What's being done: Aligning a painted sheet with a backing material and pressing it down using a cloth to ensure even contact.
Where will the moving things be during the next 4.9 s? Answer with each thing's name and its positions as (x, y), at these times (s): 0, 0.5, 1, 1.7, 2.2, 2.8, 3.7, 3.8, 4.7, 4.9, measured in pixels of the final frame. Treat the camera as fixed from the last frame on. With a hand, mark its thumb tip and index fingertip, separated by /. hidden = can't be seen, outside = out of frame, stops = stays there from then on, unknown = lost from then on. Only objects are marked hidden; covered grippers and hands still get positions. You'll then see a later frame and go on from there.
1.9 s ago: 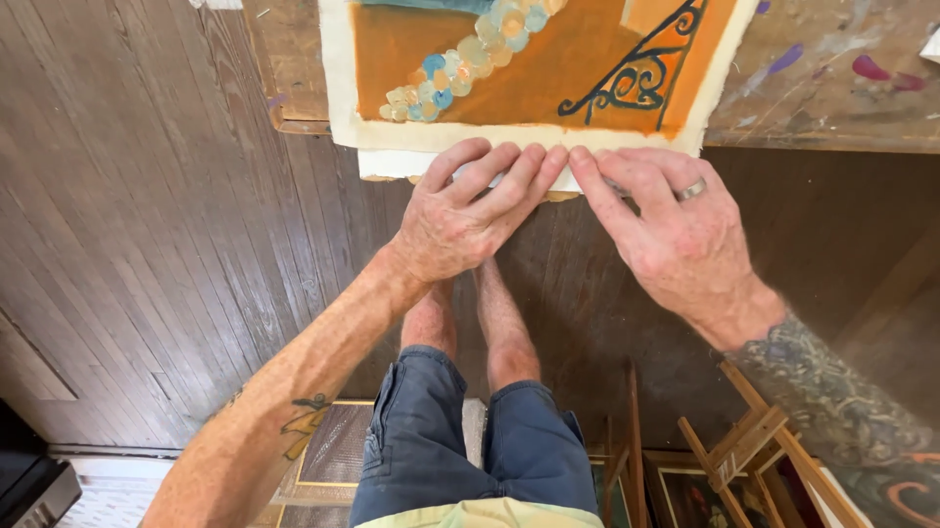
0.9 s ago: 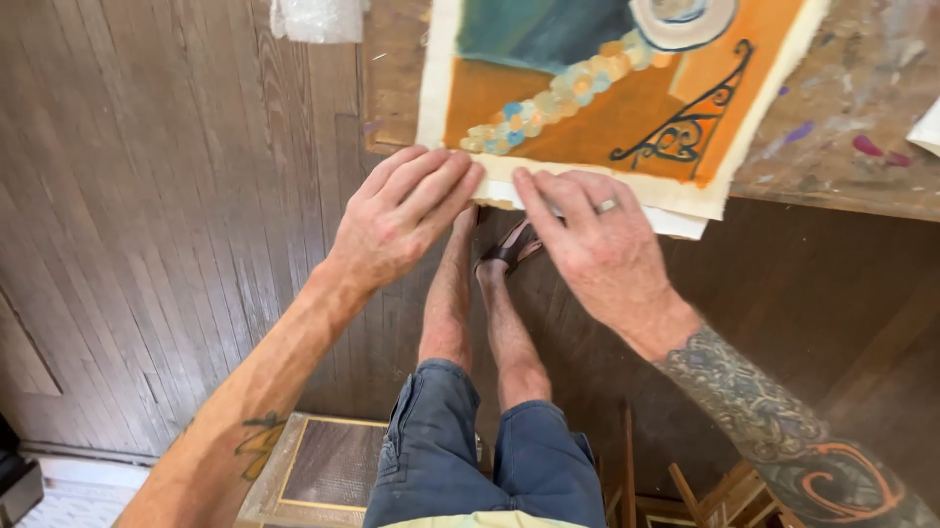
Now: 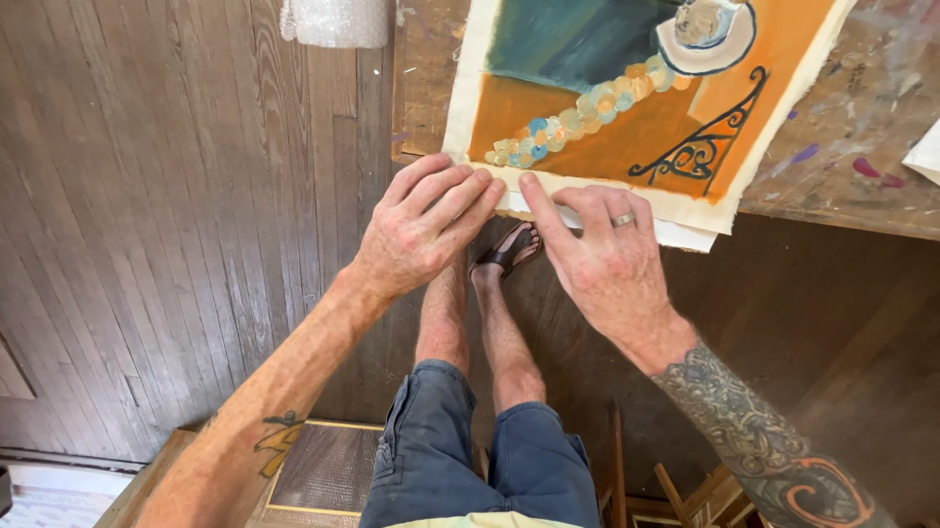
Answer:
painted canvas sheet: (624, 91) (629, 90) (611, 80) (607, 95) (605, 93) (608, 90) (604, 96) (603, 93) (600, 103) (597, 102)
left hand: (496, 202)/(499, 191) (515, 223)/(524, 207) (549, 219)/(567, 202) (555, 214)/(568, 206) (558, 221)/(564, 205) (593, 234)/(601, 215) (598, 236)/(608, 213) (602, 237)/(601, 204) (594, 246)/(592, 223) (597, 246)/(602, 215)
right hand: (552, 214)/(526, 184) (549, 229)/(538, 211) (704, 212)/(709, 227) (708, 210)/(705, 230) (719, 209)/(705, 224) (690, 218)/(698, 235) (695, 219)/(706, 239) (692, 221)/(703, 238) (687, 232)/(696, 254) (685, 234)/(694, 253)

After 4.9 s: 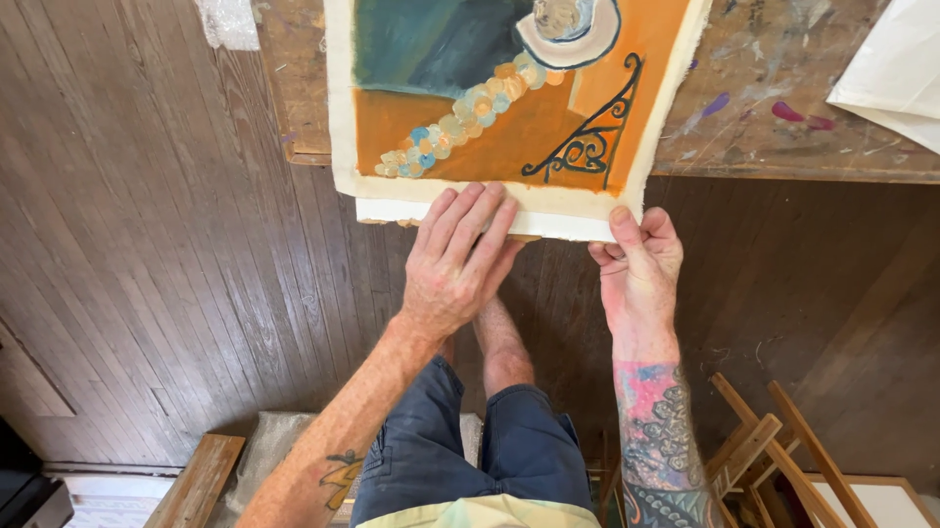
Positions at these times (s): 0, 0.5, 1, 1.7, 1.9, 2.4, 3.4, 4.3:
left hand: (522, 234)/(517, 203) (541, 255)/(570, 222) (580, 288)/(596, 274) (526, 251)/(519, 215) (569, 262)/(566, 231) (355, 459)/(357, 482) (561, 250)/(579, 228) (593, 244)/(611, 225)

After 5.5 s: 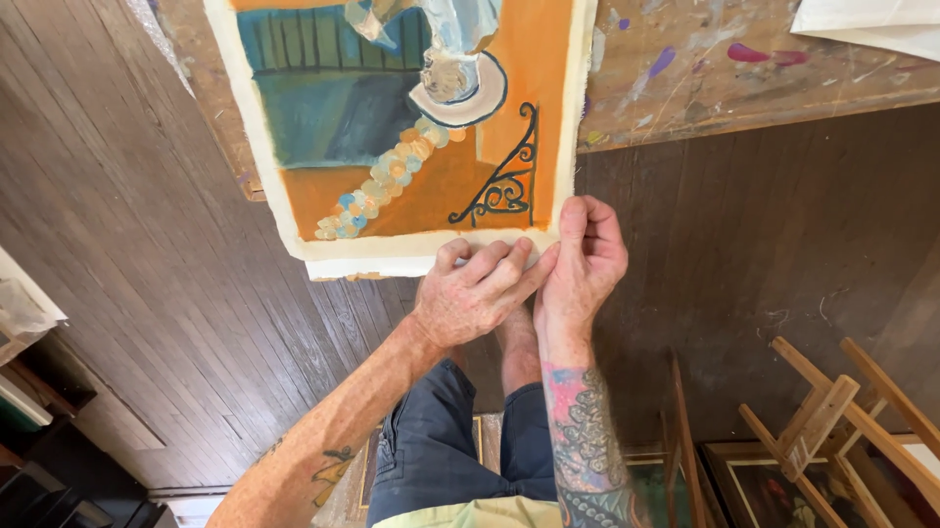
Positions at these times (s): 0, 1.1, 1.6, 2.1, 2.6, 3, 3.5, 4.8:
painted canvas sheet: (411, 100) (418, 110) (405, 115) (405, 109) (405, 109) (403, 108) (408, 101) outside
left hand: (525, 280)/(553, 256) (529, 272)/(558, 250) (516, 270)/(537, 251) (508, 270)/(532, 249) (509, 266)/(534, 247) (508, 267)/(535, 247) (510, 269)/(536, 251) (556, 99)/(558, 105)
right hand: (573, 202)/(568, 202) (584, 207)/(574, 241) (566, 215)/(549, 245) (573, 169)/(544, 199) (549, 164)/(553, 196) (565, 172)/(560, 207) (561, 170)/(546, 199) (537, 162)/(545, 166)

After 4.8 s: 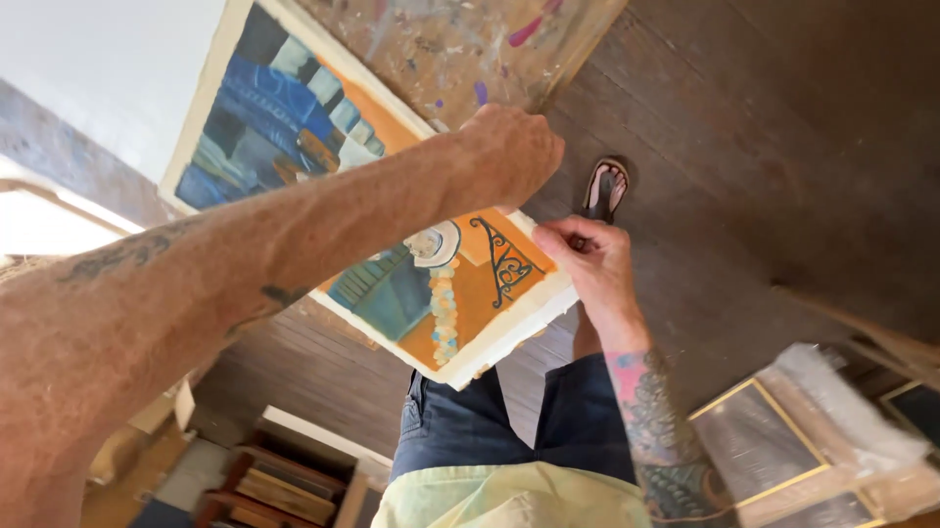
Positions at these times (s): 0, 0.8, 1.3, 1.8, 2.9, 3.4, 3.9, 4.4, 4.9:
painted canvas sheet: (352, 191) (378, 186) (363, 170) (365, 177) (337, 221) stops
crumpled white cloth: hidden hidden hidden hidden hidden (660, 241) (777, 203) (776, 193) outside
left hand: (512, 174)/(517, 176) (562, 252)/(544, 221) (569, 245)/(552, 244) (564, 229)/(547, 206) (458, 198)/(431, 149) (665, 249)/(636, 221) (558, 22)/(494, 11) (699, 10)/outside (634, 59)/outside
right hand: (523, 235)/(532, 230) (570, 268)/(585, 252) (572, 252)/(568, 266) (573, 235)/(568, 251) unknown

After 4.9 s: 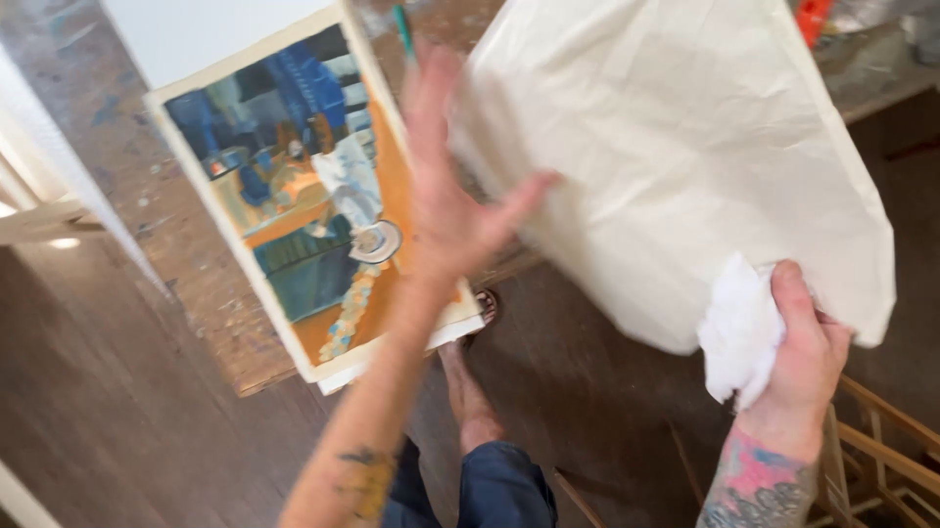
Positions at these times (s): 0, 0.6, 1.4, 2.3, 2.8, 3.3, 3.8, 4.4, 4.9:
crumpled white cloth: (739, 334) (688, 413) (487, 255) (441, 291) (487, 300) (459, 292) (424, 256) (511, 318) (457, 261)
large folded off-white paper sheet: (676, 169) (554, 311) (367, 297) (394, 285) stops
left hand: (565, 179)/(487, 72) (425, 342)/(409, 365) (310, 346)/(297, 348) (419, 251)/(419, 215) (415, 255)/(417, 212) (410, 247)/(415, 209) stops
right hand: (782, 266)/(810, 235) (686, 372)/(692, 351) (452, 210)/(464, 214) (441, 311)/(426, 309) (507, 305)/(473, 320) (464, 324)/(450, 322) (429, 274)/(417, 274) (519, 321)/(505, 324) (456, 288)/(451, 290)

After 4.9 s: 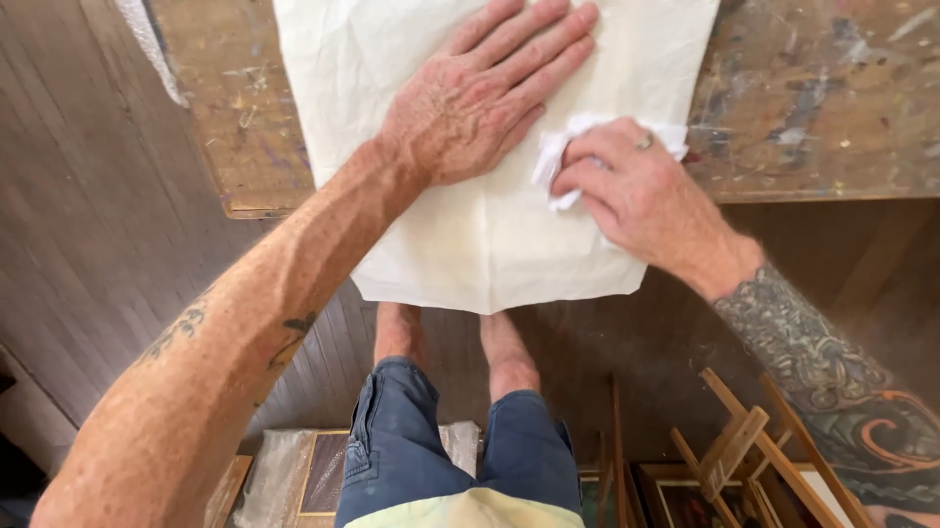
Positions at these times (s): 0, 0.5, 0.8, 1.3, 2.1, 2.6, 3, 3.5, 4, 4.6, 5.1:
crumpled white cloth: (587, 154) (534, 143) (588, 254) (617, 288) (726, 378) (825, 460) (494, 389) (446, 325) (584, 256) (517, 234) (523, 222)
large folded off-white paper sheet: (492, 147) (492, 147) (492, 147) (469, 130) (657, 168) (890, 214) (480, 149) (429, 177) (439, 177) (430, 172) (430, 172)
left hand: (542, 98)/(589, 37) (536, 106)/(587, 40) (539, 97)/(589, 39) (517, 89)/(579, 30) unknown
right hand: (565, 190)/(559, 191) (548, 187)/(545, 181) (566, 275)/(574, 286) (606, 235)/(607, 217) unknown

